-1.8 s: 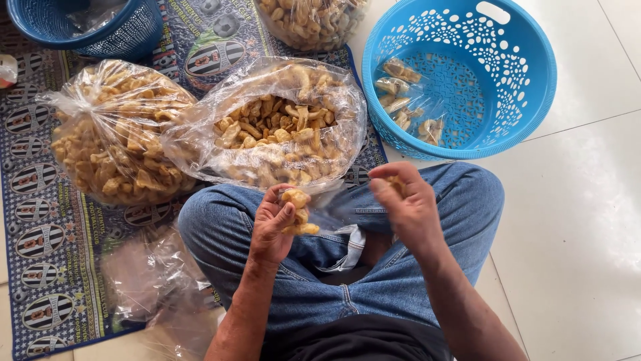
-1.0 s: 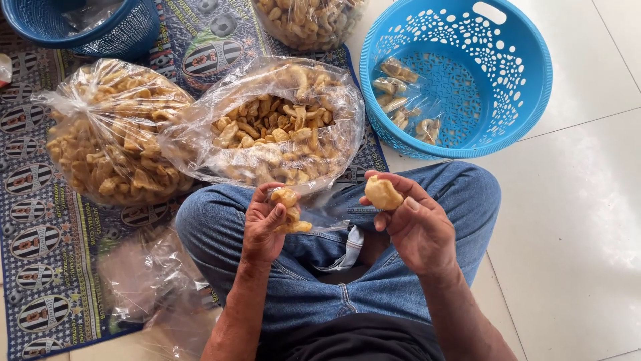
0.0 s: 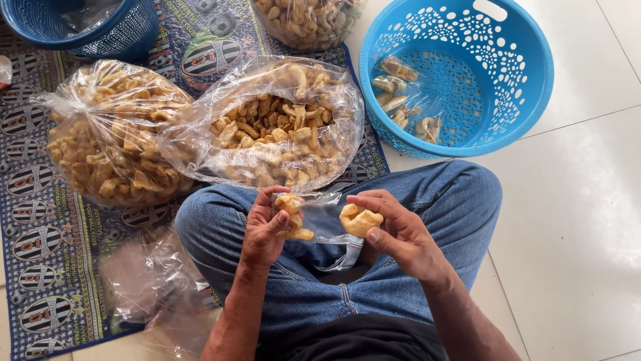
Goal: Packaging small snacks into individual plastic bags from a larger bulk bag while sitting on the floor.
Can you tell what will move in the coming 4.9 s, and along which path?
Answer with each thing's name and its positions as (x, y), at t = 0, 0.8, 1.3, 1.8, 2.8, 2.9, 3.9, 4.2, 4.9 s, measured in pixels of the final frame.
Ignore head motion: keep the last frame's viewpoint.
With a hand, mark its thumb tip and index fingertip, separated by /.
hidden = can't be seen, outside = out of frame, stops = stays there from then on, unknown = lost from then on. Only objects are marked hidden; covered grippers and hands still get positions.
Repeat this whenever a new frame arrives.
small clear plastic bag with snacks: (309, 217) (314, 213) (319, 210) (325, 215) (416, 79) (420, 72) stops
golden puffed snack piece: (360, 220) (353, 210) (342, 205) (336, 211) hidden hidden hidden hidden hidden
left hand: (284, 213)/(284, 190) (292, 216)/(282, 190) (304, 214)/(290, 194) (316, 221)/(302, 193) (225, 214)/(199, 197) (227, 214)/(202, 198) (171, 224)/(166, 216) (194, 246)/(186, 236) (220, 246)/(208, 233)
right hand: (366, 235)/(350, 199) (359, 213)/(368, 197) (348, 223)/(361, 193) (348, 208)/(347, 205) (445, 86)/(445, 84) (448, 78)/(448, 76) (426, 93)/(431, 84) (423, 123)/(426, 113) (419, 126)/(421, 119)

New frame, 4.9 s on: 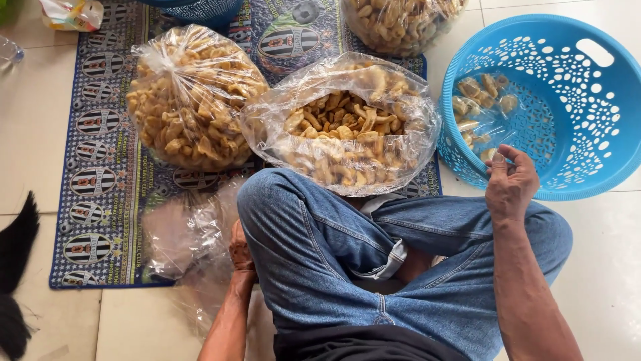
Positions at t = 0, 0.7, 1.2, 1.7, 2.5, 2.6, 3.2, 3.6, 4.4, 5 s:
small empty clear plastic bag: hidden (208, 233) (208, 230) (213, 227) (212, 242) (205, 246) (307, 235) (344, 209) (355, 217) (367, 213)
left hand: (260, 225)/(253, 209) (238, 225)/(235, 225) (233, 220)/(237, 223) (219, 222)/(219, 226) (194, 224)/(195, 224) (183, 222)/(183, 223) (309, 198)/(310, 205) (233, 187)/(229, 201) (223, 183)/(223, 178) (363, 206)/(362, 185)
right hand: (497, 156)/(501, 149) (502, 153)/(499, 152) (502, 153)/(498, 152) (502, 154)/(498, 152) (500, 157)/(502, 151) (502, 156)/(508, 149) (333, 213)/(332, 195) (379, 184)/(374, 182) (380, 195)/(380, 195) (383, 209)/(390, 185)

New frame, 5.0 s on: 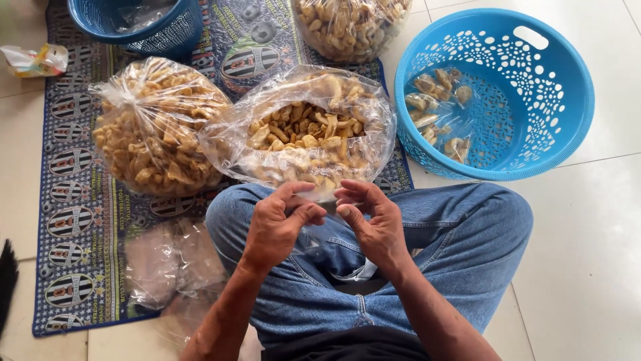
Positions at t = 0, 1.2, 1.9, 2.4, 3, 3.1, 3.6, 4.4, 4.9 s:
small empty clear plastic bag: (319, 214) (336, 220) (350, 208) (340, 224) (345, 213) (343, 225) (351, 213) (342, 222) (346, 221)
left hand: (318, 207)/(316, 188) (305, 216)/(307, 212) (335, 213)/(344, 204) (338, 214)/(332, 209) (337, 205)/(336, 205) (339, 206)/(333, 212) (334, 212)/(336, 204) (337, 218)/(337, 217) (339, 213)/(342, 211)
right hand: (335, 207)/(341, 184) (371, 186)/(370, 189) (358, 199)/(366, 166) (350, 210)/(361, 192) (362, 204)/(359, 186) (354, 210)/(356, 194) (370, 199)/(369, 178) (338, 211)/(338, 212) (343, 213)/(340, 215)

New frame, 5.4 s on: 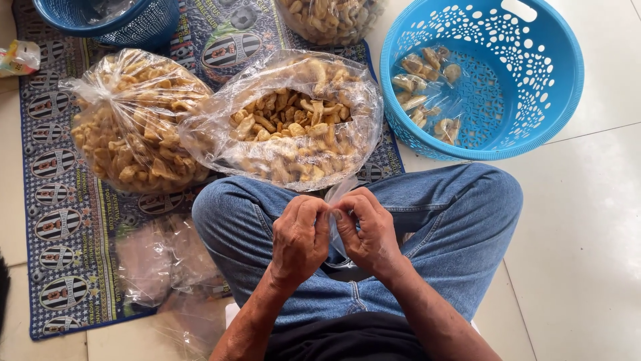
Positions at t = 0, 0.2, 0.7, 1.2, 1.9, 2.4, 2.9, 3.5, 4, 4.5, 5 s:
small empty clear plastic bag: (338, 212) (338, 212) (343, 215) (339, 214) (339, 225) (337, 225) (336, 212) (336, 205) (332, 215) (328, 219) (336, 204)
left hand: (327, 206)/(328, 211) (328, 206)/(329, 211) (335, 213)/(338, 212) (328, 209)/(330, 213) (309, 204)/(322, 196) (325, 206)/(314, 199) (321, 206)/(324, 204) (340, 226)/(330, 199) (324, 216)/(315, 194) (321, 211)/(301, 166) (331, 218)/(327, 205)
right hand: (334, 208)/(335, 210) (338, 209)/(338, 212) (341, 214)/(337, 215) (345, 212)/(344, 213) (349, 199)/(365, 174) (334, 217)/(342, 198) (342, 208)/(346, 185) (335, 215)/(331, 210) (335, 215)/(341, 186) (334, 211)/(328, 195) (344, 208)/(335, 205)

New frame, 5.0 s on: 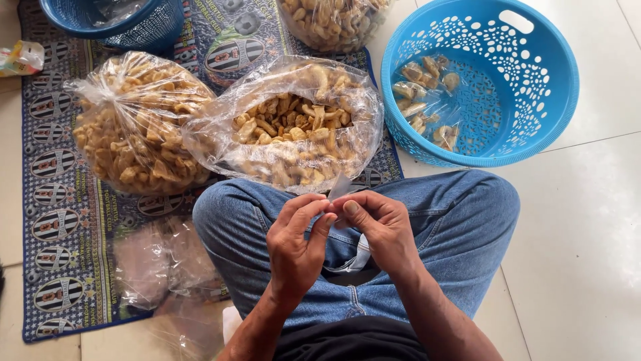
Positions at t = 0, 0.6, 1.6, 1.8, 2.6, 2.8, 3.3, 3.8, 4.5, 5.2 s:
small empty clear plastic bag: (339, 204) (342, 206) (341, 215) (338, 219) (338, 229) (337, 227) (331, 218) (333, 219) (336, 232) (342, 211)
left hand: (334, 217)/(330, 204) (334, 218)/(333, 206) (331, 222)/(338, 212) (327, 219)/(336, 212) (327, 221)/(329, 215) (326, 217)/(320, 206) (309, 205)/(322, 176) (318, 203)/(317, 166) (322, 215)/(318, 178) (333, 220)/(327, 199)
right hand: (346, 208)/(337, 205) (349, 213)/(341, 209) (343, 215)/(342, 217) (339, 219)/(340, 213) (339, 219)/(341, 197) (340, 217)/(336, 211) (339, 215)/(334, 220) (330, 226)/(326, 221) (341, 207)/(341, 219) (367, 191)/(361, 177)

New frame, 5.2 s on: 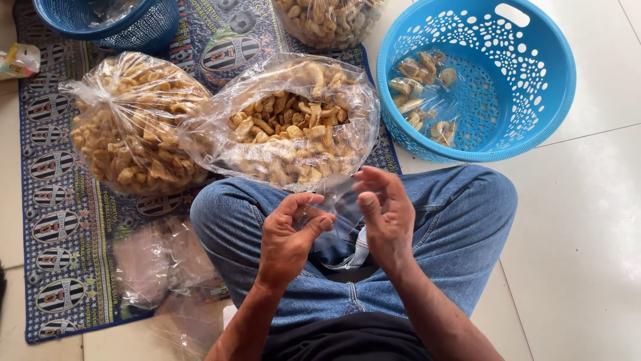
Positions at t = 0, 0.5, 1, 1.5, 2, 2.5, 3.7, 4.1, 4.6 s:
small empty clear plastic bag: (337, 211) (333, 207) (327, 220) (333, 219) (337, 224) (332, 222) (334, 233) (335, 213) (334, 218)
left hand: (329, 220)/(322, 199) (333, 223)/(330, 205) (325, 221)/(328, 207) (329, 213)/(331, 211) (327, 217)/(332, 215) (314, 210)/(318, 212) (321, 232)/(331, 212) (317, 216)/(321, 204) (325, 219)/(319, 208)
right hand: (361, 190)/(355, 176) (330, 211)/(333, 203) (330, 222)/(330, 215) (338, 219)/(334, 215) (336, 219)/(331, 218) (339, 230)/(339, 225) (335, 221)/(339, 211) (348, 208)/(355, 176) (340, 207)/(350, 188)

